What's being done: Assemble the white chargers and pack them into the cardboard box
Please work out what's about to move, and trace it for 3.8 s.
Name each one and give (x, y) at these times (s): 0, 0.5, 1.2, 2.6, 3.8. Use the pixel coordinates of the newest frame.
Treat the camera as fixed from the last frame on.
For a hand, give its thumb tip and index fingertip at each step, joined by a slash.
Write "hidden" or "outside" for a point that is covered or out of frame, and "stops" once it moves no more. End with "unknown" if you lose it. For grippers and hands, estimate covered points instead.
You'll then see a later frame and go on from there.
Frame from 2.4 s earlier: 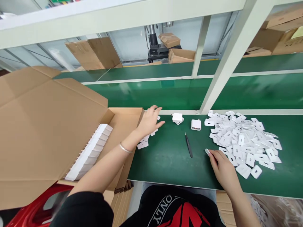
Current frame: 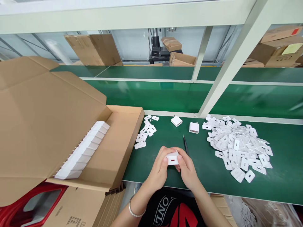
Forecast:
white charger body: (172, 158) (173, 159) (174, 160) (167, 153) (183, 127)
white charger cover plate: (173, 160) (173, 162) (174, 161) (151, 139) (151, 139)
white charger cover plate: (219, 154) (219, 154) (219, 154) (209, 157) (185, 125)
left hand: (167, 156)/(176, 152) (167, 157)/(177, 155) (165, 160)/(176, 155) (159, 148)/(166, 149) (183, 128)/(182, 124)
right hand: (177, 154)/(169, 151) (176, 156)/(170, 154) (179, 155)/(172, 152) (210, 159)/(208, 155) (186, 126)/(185, 122)

